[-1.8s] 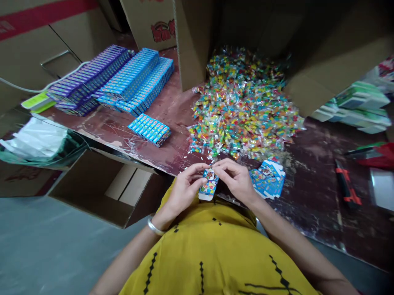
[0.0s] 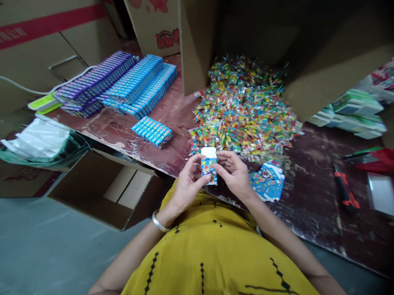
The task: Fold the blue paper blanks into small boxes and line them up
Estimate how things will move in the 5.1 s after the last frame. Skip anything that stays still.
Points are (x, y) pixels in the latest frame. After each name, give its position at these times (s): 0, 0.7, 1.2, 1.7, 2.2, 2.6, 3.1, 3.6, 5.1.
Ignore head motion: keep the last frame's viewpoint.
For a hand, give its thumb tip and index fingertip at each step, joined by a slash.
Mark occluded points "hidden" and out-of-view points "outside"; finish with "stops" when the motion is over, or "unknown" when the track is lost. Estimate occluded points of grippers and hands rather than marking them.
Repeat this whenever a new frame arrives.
small blue paper box: (209, 170) (211, 176) (210, 178) (201, 166) (166, 138) (170, 141) stops
blue paper box blank: hidden hidden hidden hidden hidden (264, 181) (266, 179) (263, 174) (228, 174)
left hand: (213, 175)/(206, 158) (212, 176)/(203, 163) (210, 176)/(209, 162) (199, 167)/(194, 166) (169, 141)/(163, 136) (243, 198)/(244, 189) (262, 209)/(259, 198) (265, 190)/(261, 162) (226, 175)/(226, 163)
right hand: (215, 166)/(216, 155) (213, 162)/(217, 163) (215, 163)/(214, 167) (202, 184)/(206, 152) (227, 173)/(232, 151) (282, 170)/(277, 167) (279, 171)/(280, 168) (274, 164)/(272, 165) (232, 166)/(231, 165)

